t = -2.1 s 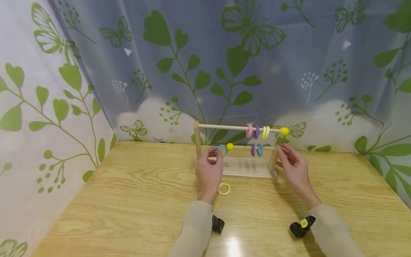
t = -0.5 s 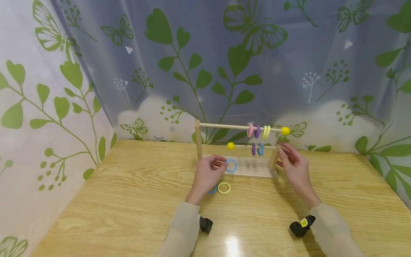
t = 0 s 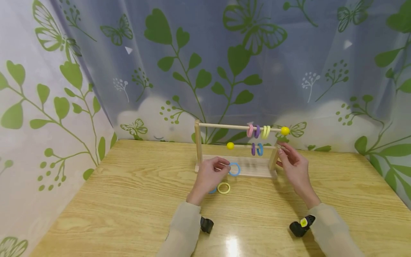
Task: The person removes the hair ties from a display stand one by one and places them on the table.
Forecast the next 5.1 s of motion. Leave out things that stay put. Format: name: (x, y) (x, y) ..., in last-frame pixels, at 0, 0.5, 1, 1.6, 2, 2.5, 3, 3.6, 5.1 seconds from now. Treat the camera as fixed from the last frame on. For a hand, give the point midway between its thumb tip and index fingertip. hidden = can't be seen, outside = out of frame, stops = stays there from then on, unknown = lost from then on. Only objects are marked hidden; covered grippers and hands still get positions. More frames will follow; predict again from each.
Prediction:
blue hair tie: (234, 169) (237, 175) (239, 180) (238, 185) (238, 187) (238, 189) stops
left hand: (229, 164) (232, 168) (235, 172) (235, 177) (236, 179) (236, 178) (238, 170) (241, 164) (251, 154)

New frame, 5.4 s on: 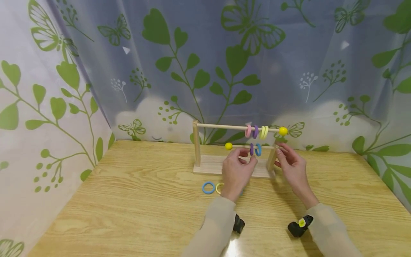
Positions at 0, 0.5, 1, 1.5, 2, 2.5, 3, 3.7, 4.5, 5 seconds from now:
purple hair tie: (252, 149) (252, 149) (251, 149) (250, 149) (246, 149) (241, 148) (237, 148) (233, 147) (227, 146) (222, 147)
left hand: (250, 152) (251, 152) (251, 151) (248, 151) (245, 150) (240, 149) (237, 149) (233, 148) (226, 148) (222, 147)

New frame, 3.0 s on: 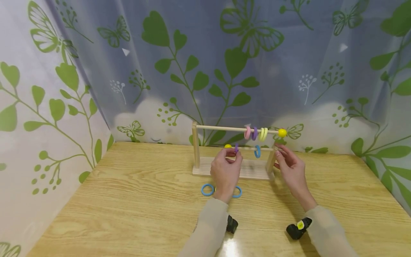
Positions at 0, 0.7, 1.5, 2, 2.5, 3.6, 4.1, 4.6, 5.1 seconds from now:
purple hair tie: (236, 149) (232, 148) (226, 147) (221, 148) (219, 149) (222, 155) (231, 161) (239, 167) (245, 172)
left hand: (236, 150) (232, 149) (226, 149) (221, 148) (216, 148) (218, 152) (226, 157) (234, 162) (240, 167)

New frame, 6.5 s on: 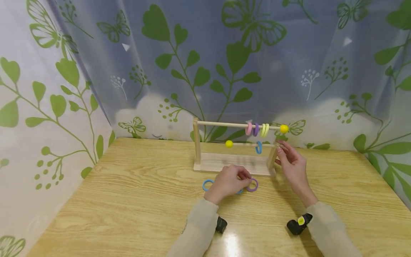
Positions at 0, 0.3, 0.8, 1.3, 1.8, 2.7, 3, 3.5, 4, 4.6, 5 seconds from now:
left hand: (249, 177) (247, 178) (247, 178) (248, 168) (250, 162) (256, 151) (256, 149) (257, 149) (258, 149) (255, 149) (253, 148)

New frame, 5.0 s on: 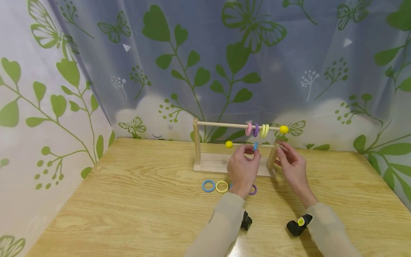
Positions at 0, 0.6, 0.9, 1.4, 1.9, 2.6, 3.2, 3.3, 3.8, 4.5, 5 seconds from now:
blue hair tie: (256, 147) (250, 146) (247, 146) (242, 146) (238, 145) (233, 145) (227, 145) (227, 144) (223, 145) (223, 150) (234, 159)
left hand: (253, 148) (247, 148) (244, 147) (240, 147) (237, 147) (232, 147) (227, 146) (227, 146) (223, 146) (221, 150) (230, 158)

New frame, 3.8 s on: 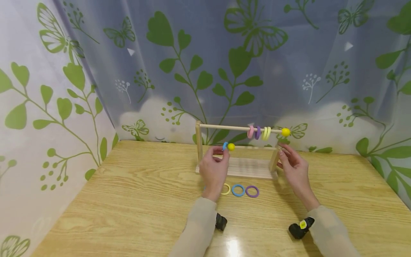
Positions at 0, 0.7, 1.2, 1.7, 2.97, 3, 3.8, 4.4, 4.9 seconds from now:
blue hair tie: (225, 147) (225, 152) (236, 161) (250, 172) (266, 185) (266, 185) (269, 189) stops
left hand: (225, 148) (223, 152) (233, 160) (246, 169) (260, 179) (260, 179) (264, 182) stops

